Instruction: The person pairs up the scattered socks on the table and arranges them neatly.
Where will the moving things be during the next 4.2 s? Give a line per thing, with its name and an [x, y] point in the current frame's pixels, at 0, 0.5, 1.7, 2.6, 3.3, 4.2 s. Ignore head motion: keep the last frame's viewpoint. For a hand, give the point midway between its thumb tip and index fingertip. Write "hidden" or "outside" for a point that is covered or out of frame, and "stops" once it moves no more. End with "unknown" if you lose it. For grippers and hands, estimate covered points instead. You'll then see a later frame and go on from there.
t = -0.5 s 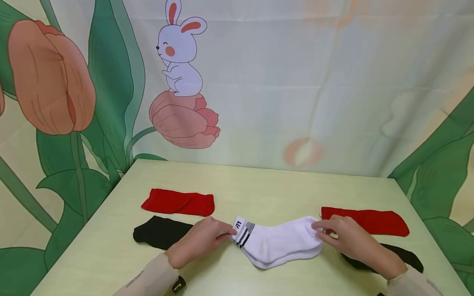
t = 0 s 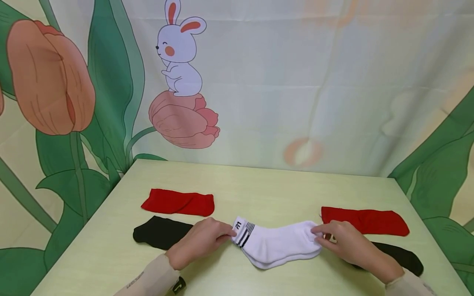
white sock with black stripes: [278, 262] [278, 262] [278, 262] [278, 262] [278, 262] [277, 252]
left hand: [228, 227] [228, 228] [230, 228] [236, 233] [236, 235] [237, 230]
right hand: [299, 227] [299, 229] [296, 229] [286, 237] [285, 243] [284, 234]

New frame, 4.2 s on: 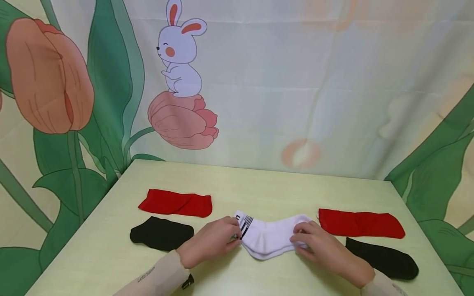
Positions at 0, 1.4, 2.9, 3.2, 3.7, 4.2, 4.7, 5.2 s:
white sock with black stripes: [273, 234] [272, 215] [273, 192] [271, 186] [271, 183] [271, 178] stops
white sock with black stripes: [275, 253] [273, 232] [273, 205] [273, 200] [272, 195] [272, 190] [268, 191] [268, 191]
left hand: [235, 231] [238, 217] [242, 197] [241, 194] [240, 190] stops
right hand: [282, 236] [280, 217] [279, 196] [277, 193] [277, 189] [275, 186] unknown

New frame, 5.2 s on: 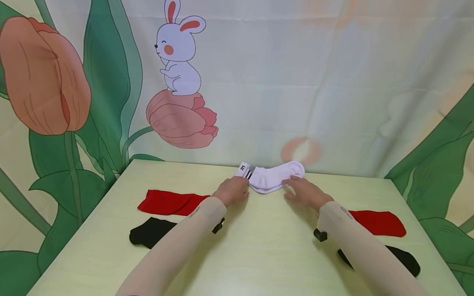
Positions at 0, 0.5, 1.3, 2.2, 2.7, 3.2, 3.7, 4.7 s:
left hand: [240, 187] [243, 182] [235, 179] [215, 179] [211, 176] [200, 176] [182, 180] [162, 191]
right hand: [274, 184] [274, 182] [261, 180] [247, 182] [238, 183] [230, 185] [221, 187] [203, 192]

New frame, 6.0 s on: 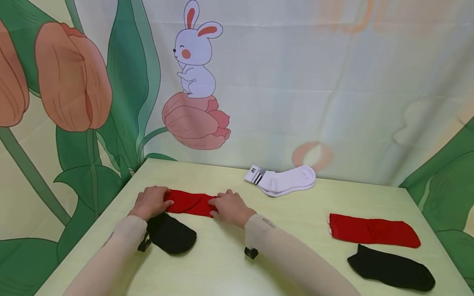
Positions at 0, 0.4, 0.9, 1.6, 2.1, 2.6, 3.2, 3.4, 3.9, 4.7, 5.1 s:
red sock: [186, 202] [188, 203] [189, 194] [190, 199] [195, 198] [205, 193] [212, 194] [215, 193] [235, 191] [249, 209] [259, 209]
left hand: [174, 192] [174, 192] [174, 192] [172, 189] [172, 187] [173, 186] [176, 185] [177, 185] [184, 185] [200, 190] [209, 195]
right hand: [209, 202] [209, 203] [208, 203] [210, 201] [214, 198] [217, 196] [222, 192] [224, 192] [232, 192] [250, 198] [261, 203]

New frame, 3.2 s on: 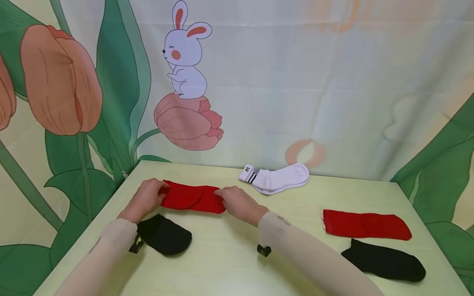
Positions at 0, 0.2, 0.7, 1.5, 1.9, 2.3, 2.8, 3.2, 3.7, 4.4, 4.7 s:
red sock: [192, 197] [194, 197] [202, 196] [220, 201] [231, 207] [240, 213] [249, 220] [257, 226] [264, 231] [270, 238] [271, 241]
left hand: [170, 186] [171, 186] [178, 186] [194, 191] [204, 196] [210, 202] [219, 210] [225, 215] [230, 220] [234, 225] [235, 229]
right hand: [216, 192] [218, 192] [226, 192] [244, 197] [255, 202] [263, 207] [273, 213] [280, 218] [286, 222] [291, 228] [293, 231]

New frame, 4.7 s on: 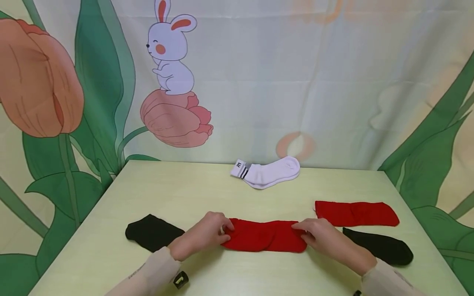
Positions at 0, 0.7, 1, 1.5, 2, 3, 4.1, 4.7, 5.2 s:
red sock: [264, 235] [268, 242] [269, 243] stops
left hand: [228, 224] [230, 231] [232, 233] [232, 233] [232, 233] [235, 233] [258, 216] [275, 207] [287, 202]
right hand: [285, 224] [288, 231] [290, 231] [291, 232] [292, 232] [292, 233] [307, 216] [319, 206] [328, 204]

